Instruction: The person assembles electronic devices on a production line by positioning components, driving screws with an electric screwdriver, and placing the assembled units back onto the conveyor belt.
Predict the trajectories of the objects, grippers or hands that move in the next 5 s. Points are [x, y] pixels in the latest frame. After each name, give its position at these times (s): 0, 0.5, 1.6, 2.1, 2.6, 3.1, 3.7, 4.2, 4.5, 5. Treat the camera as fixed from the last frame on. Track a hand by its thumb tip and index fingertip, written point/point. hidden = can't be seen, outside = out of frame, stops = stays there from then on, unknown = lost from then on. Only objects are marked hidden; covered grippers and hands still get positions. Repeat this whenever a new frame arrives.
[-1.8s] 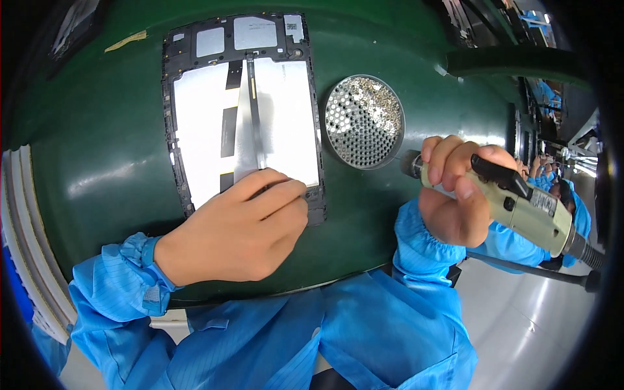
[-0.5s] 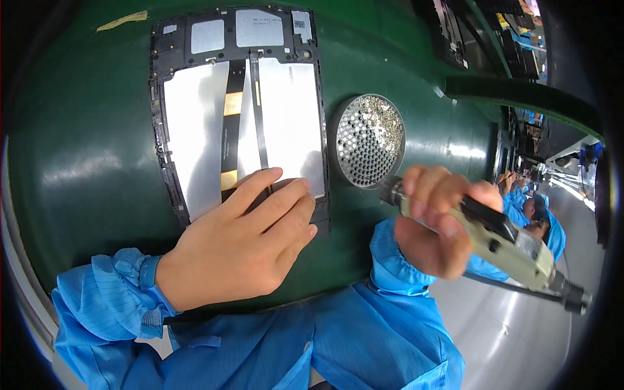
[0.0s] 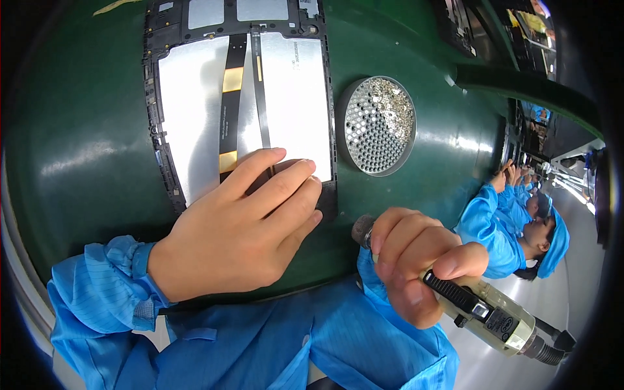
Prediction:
pale green electric screwdriver: [468, 302] [459, 302] [486, 212] [485, 217] [452, 323] [426, 338] [469, 300] [498, 216] stops
black tablet frame with silver panel: [241, 97] [242, 105] [240, 96] [240, 95] [244, 103] [247, 102] [238, 105] [247, 105] [254, 99] [249, 100]
left hand: [294, 234]/[307, 216] [306, 232]/[309, 209] [291, 231]/[306, 216] [291, 230]/[305, 215] [278, 243]/[270, 241] [268, 249]/[264, 246] [275, 241]/[284, 232] [268, 237]/[287, 225] [268, 232]/[286, 224] [267, 238]/[280, 231]
right hand: [403, 289]/[451, 264] [380, 284]/[433, 260] [430, 197]/[465, 161] [426, 199]/[461, 163] [373, 316]/[428, 297] [343, 318]/[394, 303] [423, 304]/[465, 270] [472, 197]/[497, 168] [470, 199]/[498, 174] [466, 203]/[496, 174]

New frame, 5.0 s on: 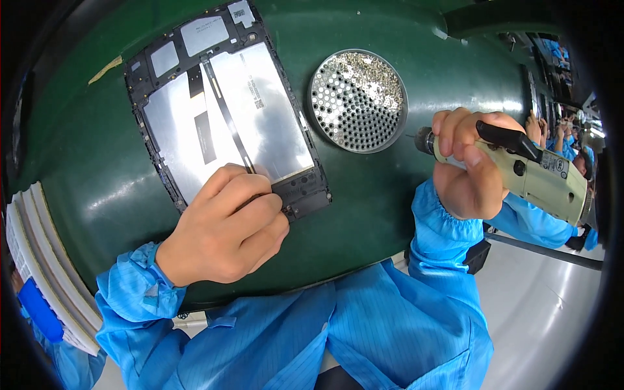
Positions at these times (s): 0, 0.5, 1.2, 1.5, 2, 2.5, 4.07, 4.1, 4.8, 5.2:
pale green electric screwdriver: [512, 166] [520, 158] [517, 140] [506, 127] [497, 120] [504, 125] [524, 152] [525, 154] [470, 144] [464, 149]
black tablet frame with silver panel: hidden outside outside outside outside hidden [208, 130] [208, 130] [213, 127] [214, 125]
left hand: [273, 229]/[278, 220] [257, 237]/[260, 207] [122, 44]/[130, 18] outside outside outside [277, 235]/[278, 221] [277, 236]/[278, 219] [283, 227]/[296, 208] [285, 224]/[296, 207]
right hand: [470, 158]/[497, 114] [480, 142]/[499, 107] [474, 122]/[493, 90] [459, 109]/[480, 80] [457, 105]/[475, 80] [455, 113]/[475, 86] [490, 136]/[500, 89] [494, 142]/[503, 91] [398, 145]/[421, 89] [390, 148]/[412, 97]

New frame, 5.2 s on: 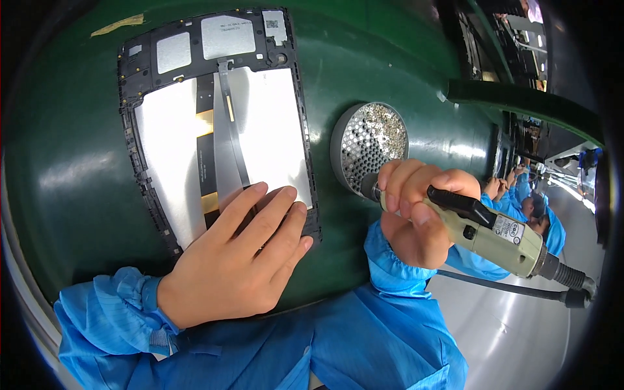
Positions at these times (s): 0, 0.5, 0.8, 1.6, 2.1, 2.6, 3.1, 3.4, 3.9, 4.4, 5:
pale green electric screwdriver: [471, 226] [442, 325] [439, 326] [434, 323] [480, 223] [474, 225] [489, 280] [426, 349] [389, 354] [424, 349] [496, 200]
black tablet frame with silver panel: [220, 135] [218, 137] [215, 143] [215, 141] [227, 137] [222, 137] [223, 141] [217, 147] [209, 152] [203, 162] [234, 172]
left hand: [287, 254]/[299, 240] [284, 258]/[295, 237] [289, 258]/[295, 238] [290, 257]/[295, 236] [281, 259]/[295, 239] [279, 259]/[294, 241] [267, 260]/[279, 245] [269, 261]/[268, 253] [267, 261]/[265, 255] [269, 262]/[274, 251] [263, 260]/[266, 250]
right hand: [416, 213]/[445, 180] [375, 320]/[426, 291] [374, 312]/[418, 293] [361, 314]/[402, 291] [426, 216]/[461, 175] [417, 216]/[451, 180] [458, 280]/[507, 240] [368, 348]/[412, 325] [325, 346]/[358, 317] [361, 332]/[395, 319] [470, 184]/[486, 163]

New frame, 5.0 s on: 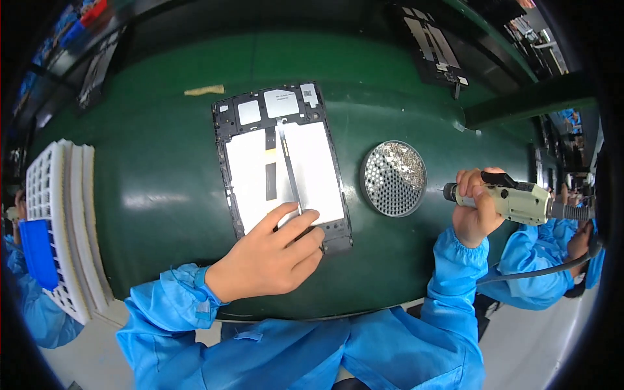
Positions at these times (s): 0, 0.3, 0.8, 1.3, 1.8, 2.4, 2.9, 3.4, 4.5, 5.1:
pale green electric screwdriver: [507, 200] [506, 199] [499, 193] [505, 199] [503, 191] [499, 179] [510, 188] [510, 187] [461, 184] [473, 245]
black tablet frame with silver panel: [281, 171] [280, 51] [256, 9] stops
black tablet frame with silver panel: [432, 47] [432, 47] [432, 47] [432, 47] [432, 47] [391, 20] [381, 140] [305, 191] [287, 183] [295, 182]
left hand: [306, 263]/[308, 250] [257, 118]/[263, 96] [353, 200]/[420, 151] [341, 161]/[322, 114] [362, 84]/[354, 55] [355, 33]/[367, 18] [268, 163]/[281, 131] [294, 275]/[300, 240] [324, 284]/[322, 271] [318, 275]/[329, 262]
right hand: [479, 191]/[490, 168] [471, 188]/[482, 167] [462, 181]/[479, 164] [473, 188]/[488, 170] [471, 179]/[487, 166] [473, 169]/[487, 157] [479, 175]/[492, 162] [487, 171]/[489, 150] [424, 182]/[443, 153] [463, 255]/[484, 208]

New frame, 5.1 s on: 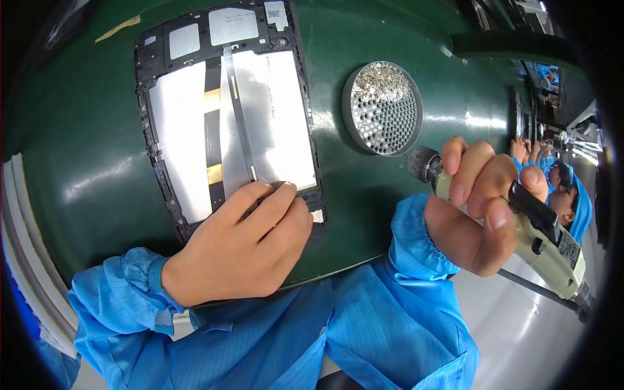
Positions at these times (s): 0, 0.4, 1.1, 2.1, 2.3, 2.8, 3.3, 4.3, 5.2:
pale green electric screwdriver: [517, 222] [519, 227] [516, 224] [456, 273] [456, 273] [455, 275] [500, 134] [485, 121] [406, 319]
black tablet frame with silver panel: [229, 122] [228, 131] [227, 130] [206, 107] [208, 108] [213, 102] [217, 88] [214, 92] [207, 108]
left hand: [284, 242]/[295, 225] [285, 243]/[295, 218] [286, 245]/[292, 227] [287, 224]/[303, 200] [287, 225]/[303, 200] [303, 217]/[310, 195] [285, 223]/[306, 198] [289, 216]/[304, 199] [275, 225]/[272, 214]
right hand: [494, 229]/[541, 175] [495, 223]/[540, 163] [489, 219]/[533, 163] [397, 276]/[438, 228] [396, 272]/[433, 227] [380, 268]/[419, 233] [456, 120]/[485, 69] [426, 109]/[456, 62] [328, 314]/[372, 276]

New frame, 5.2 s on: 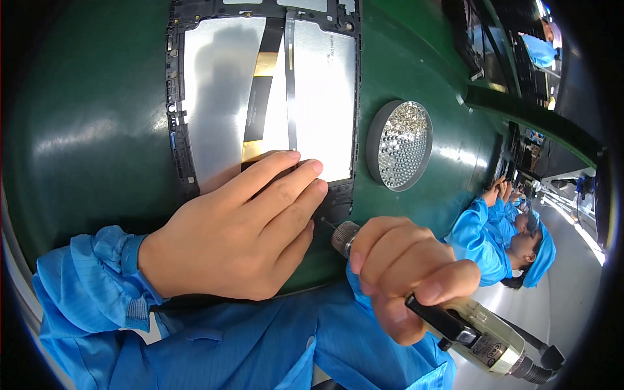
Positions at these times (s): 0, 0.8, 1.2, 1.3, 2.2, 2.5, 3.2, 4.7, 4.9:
pale green electric screwdriver: [453, 317] [494, 298] [507, 247] [506, 243] [506, 224] [505, 222] [489, 193] [499, 200] [502, 207]
black tablet frame with silver panel: [265, 97] [269, 92] [267, 95] [267, 95] outside outside hidden hidden hidden
black tablet frame with silver panel: hidden [474, 45] [474, 45] [474, 45] [474, 45] [474, 45] [478, 8] [325, 136] [306, 120]
left hand: [294, 231]/[295, 220] [295, 225]/[308, 214] [283, 226]/[297, 216] [282, 226]/[295, 217] [218, 93]/[240, 45] outside outside [296, 230]/[317, 218] [294, 237]/[311, 224]
right hand: [383, 319]/[435, 290] [451, 290]/[501, 270] [485, 234]/[515, 211] [485, 229]/[516, 206] [486, 204]/[506, 190] [483, 198]/[503, 183] [473, 167]/[489, 164] [481, 175]/[494, 163] [484, 180]/[497, 168]

